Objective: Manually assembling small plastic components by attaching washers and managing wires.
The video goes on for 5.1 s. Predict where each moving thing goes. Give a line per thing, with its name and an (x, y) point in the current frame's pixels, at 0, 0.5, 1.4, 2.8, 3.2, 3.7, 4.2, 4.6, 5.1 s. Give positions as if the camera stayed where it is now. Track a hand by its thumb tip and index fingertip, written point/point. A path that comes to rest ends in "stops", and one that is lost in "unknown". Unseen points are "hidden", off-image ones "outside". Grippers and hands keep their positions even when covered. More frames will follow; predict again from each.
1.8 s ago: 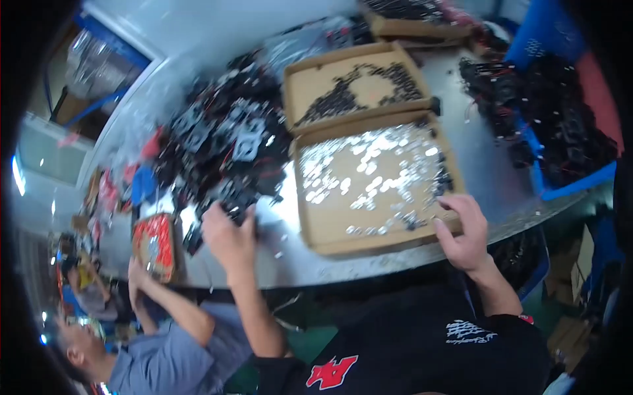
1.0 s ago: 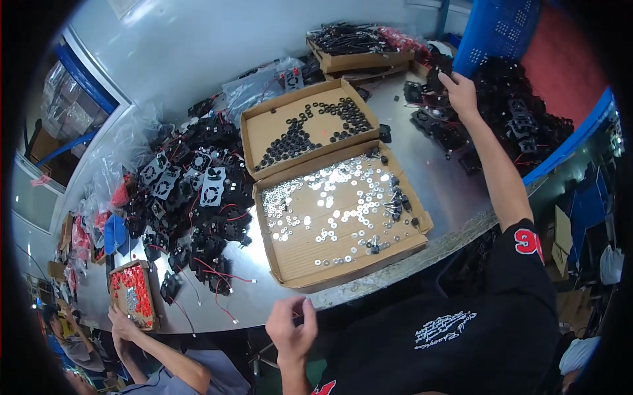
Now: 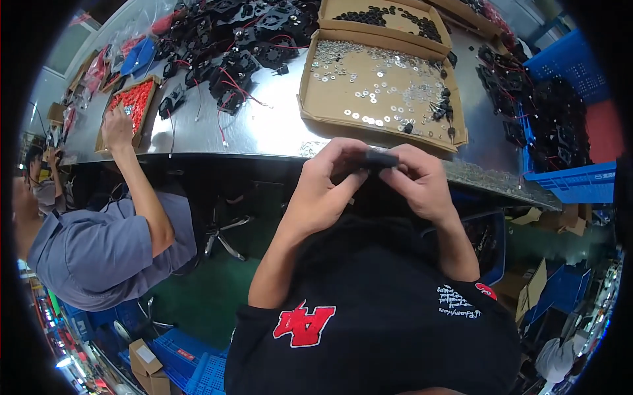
black fan bracket assembly with red wire: (371, 160) (361, 156) (328, 134) (330, 155) (333, 160) (338, 166) (320, 150) (308, 148) (325, 157)
bolt with black wheel: hidden hidden (415, 98) hidden hidden hidden (354, 144) (354, 143) (363, 146)
left hand: (366, 175)/(364, 142) (371, 173)/(360, 153) (348, 158)/(342, 116) (364, 165)/(339, 124) (369, 177)/(342, 123) (368, 188)/(344, 125) (362, 158)/(344, 120) (335, 143)/(338, 136) (351, 151)/(351, 143)
right hand: (388, 174)/(380, 159) (384, 183)/(375, 166) (424, 102)/(414, 91) (419, 36)/(421, 34) (379, 126)/(373, 117) (358, 156)/(357, 156) (365, 140)/(359, 144) (373, 144)/(369, 128) (372, 157)/(373, 131)

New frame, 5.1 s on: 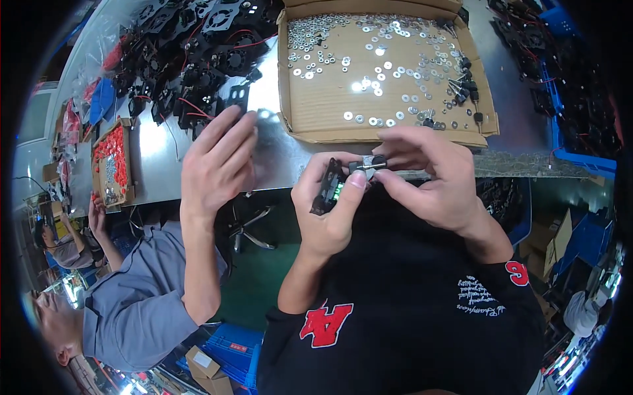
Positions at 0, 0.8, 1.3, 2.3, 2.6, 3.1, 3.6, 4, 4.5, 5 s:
black fan bracket assembly with red wire: (331, 185) (332, 180) (339, 189) (343, 178) (352, 171) (354, 169) (358, 181) (365, 198) (361, 189) (347, 190)
bolt with black wheel: (374, 165) (398, 149) (412, 139) (346, 169) (359, 166) (359, 173) (357, 186) (355, 186) (351, 187) (347, 187)
left hand: (361, 174)/(359, 158) (366, 176)/(378, 174) (362, 201)/(342, 156) (364, 187)/(359, 149) (370, 183)/(353, 146) (377, 176)/(348, 142) (362, 172)/(350, 151) (373, 191)/(354, 161) (373, 188)/(353, 153) (378, 188)/(364, 163)
right hand: (387, 175)/(384, 145) (375, 186)/(365, 166) (420, 134)/(406, 116) (363, 172)/(357, 158) (379, 174)/(369, 152) (385, 174)/(375, 164) (413, 31)/(413, 26) outside outside outside

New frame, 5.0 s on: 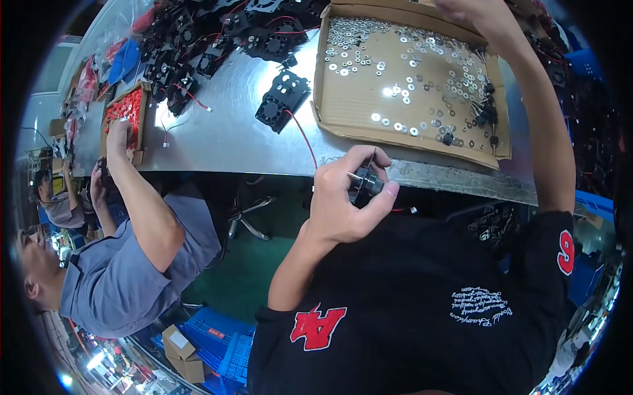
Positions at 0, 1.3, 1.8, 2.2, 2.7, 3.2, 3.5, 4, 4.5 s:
black fan bracket assembly with red wire: (365, 185) (366, 179) (366, 180) (379, 165) (383, 168) (391, 178) (391, 177) (393, 174) (398, 176)
bolt with black wheel: (366, 182) (364, 185) (364, 186) (381, 168) (387, 176) (393, 183) stops
black plastic spacer ring: hidden hidden outside (394, 168) (386, 172) (393, 183) (394, 182) (396, 179) hidden
silver washer: hidden hidden hidden hidden hidden hidden (410, 55) (406, 132) (397, 173)
left hand: (395, 188)/(385, 162) (382, 180)/(364, 151) (380, 184)/(363, 152) (376, 170)/(362, 150) (377, 177)/(366, 141) (376, 191)/(375, 147) (377, 193)/(373, 148) (383, 183)/(378, 141) (386, 187)/(381, 168)
right hand: outside outside outside (407, 178)/(395, 157) (397, 183)/(386, 162) (426, 61)/(429, 56) (417, 59)/(424, 57) (416, 137)/(413, 130) (418, 179)/(407, 170)

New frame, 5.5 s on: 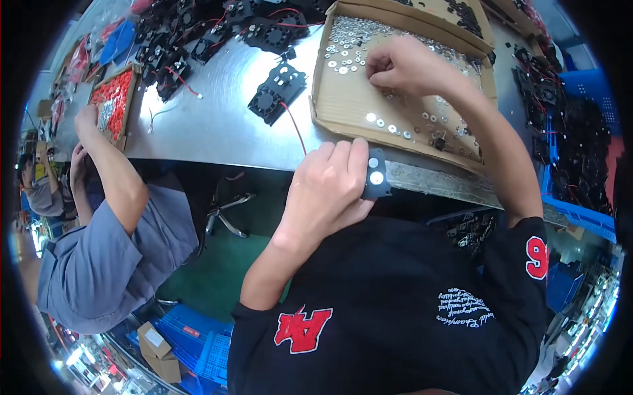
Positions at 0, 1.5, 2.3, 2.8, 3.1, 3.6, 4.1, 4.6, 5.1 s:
black fan bracket assembly with red wire: (375, 174) (389, 176) (391, 177) (390, 177) (391, 176) (392, 173) (393, 173) (394, 171) (392, 166)
bolt with black wheel: (377, 178) (389, 181) (392, 181) hidden hidden hidden hidden hidden hidden
silver washer: (377, 178) (389, 181) (392, 182) (393, 181) (394, 181) (396, 180) hidden hidden hidden
left hand: (367, 185)/(362, 144) (375, 188)/(370, 168) (378, 187)/(374, 164) (380, 187)/(373, 165) (383, 185)/(374, 162) (378, 187)/(376, 158) (375, 188)/(376, 153) (378, 186)/(377, 166) (367, 185)/(376, 155)
right hand: (378, 79)/(378, 72) (418, 177)/(408, 170) (412, 176)/(402, 166) (403, 183)/(395, 169) (401, 183)/(396, 170) (397, 188)/(399, 172) (407, 184)/(397, 168) (411, 185)/(407, 168) (410, 187)/(402, 173)

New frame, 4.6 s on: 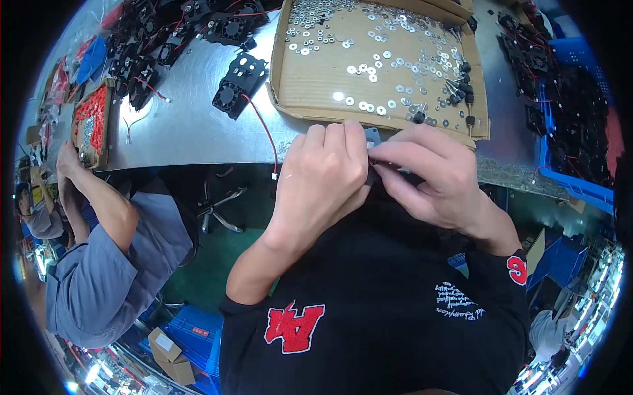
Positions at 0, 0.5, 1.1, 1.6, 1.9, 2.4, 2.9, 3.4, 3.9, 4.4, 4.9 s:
black fan bracket assembly with red wire: (371, 153) (369, 148) (372, 150) (374, 159) (375, 158) (378, 156) (346, 151) (287, 155) (300, 161) (340, 140) (356, 140)
bolt with black wheel: hidden hidden hidden hidden hidden hidden (347, 156) (286, 161) (300, 166) (340, 144) hidden
silver washer: hidden hidden hidden (376, 165) (378, 165) (381, 164) (347, 156) (288, 160) (300, 166) (340, 144) hidden
small metal nut: hidden hidden hidden hidden hidden hidden hidden hidden hidden (387, 127) (357, 151)
left hand: (356, 171)/(350, 149) (344, 170)/(349, 137) (354, 172)/(352, 151) (355, 173)/(353, 149) (361, 173)/(355, 138) (356, 163)/(354, 151) (342, 159)/(335, 123) (298, 157)/(281, 125) (308, 163)/(292, 132) (332, 146)/(325, 111) (343, 152)/(338, 130)
right hand: (390, 168)/(380, 149) (389, 169)/(376, 155) (386, 170)/(384, 158) (403, 165)/(388, 149) (394, 169)/(383, 155) (390, 173)/(391, 150) (427, 104)/(425, 93) (365, 148)/(365, 137) (351, 141)/(356, 131) (404, 134)/(390, 120) (373, 157)/(365, 141)

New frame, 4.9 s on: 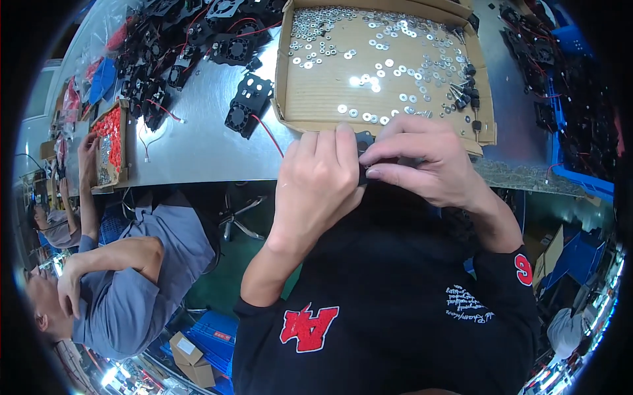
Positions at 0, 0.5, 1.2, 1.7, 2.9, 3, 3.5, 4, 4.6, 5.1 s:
black fan bracket assembly with red wire: (364, 154) (369, 157) (369, 153) (375, 158) (357, 152) (356, 152) (347, 157) (345, 157) (358, 174) (365, 179)
bolt with black wheel: hidden hidden hidden (374, 161) (357, 155) (356, 155) (344, 158) (352, 165) (363, 174) (374, 178)
silver washer: hidden hidden hidden (374, 161) (357, 155) (356, 155) (344, 158) hidden hidden hidden
small metal nut: (363, 166) (371, 169) (373, 164) (374, 161) (357, 155) (356, 155) (344, 158) (344, 163) (345, 170) hidden
left hand: (352, 166)/(345, 145) (354, 171)/(349, 151) (355, 166)/(350, 139) (352, 166)/(348, 142) (341, 167)/(336, 148) (338, 168)/(333, 147) (342, 166)/(333, 138) (343, 165)/(331, 134) (385, 169)/(370, 146) (398, 174)/(374, 147)
right hand: (379, 172)/(370, 156) (375, 175)/(380, 159) (385, 170)/(375, 155) (380, 177)/(379, 147) (374, 177)/(382, 121) (367, 173)/(374, 116) (370, 183)/(371, 125) (362, 178)/(372, 118) (384, 190)/(379, 157) (390, 193)/(391, 156)

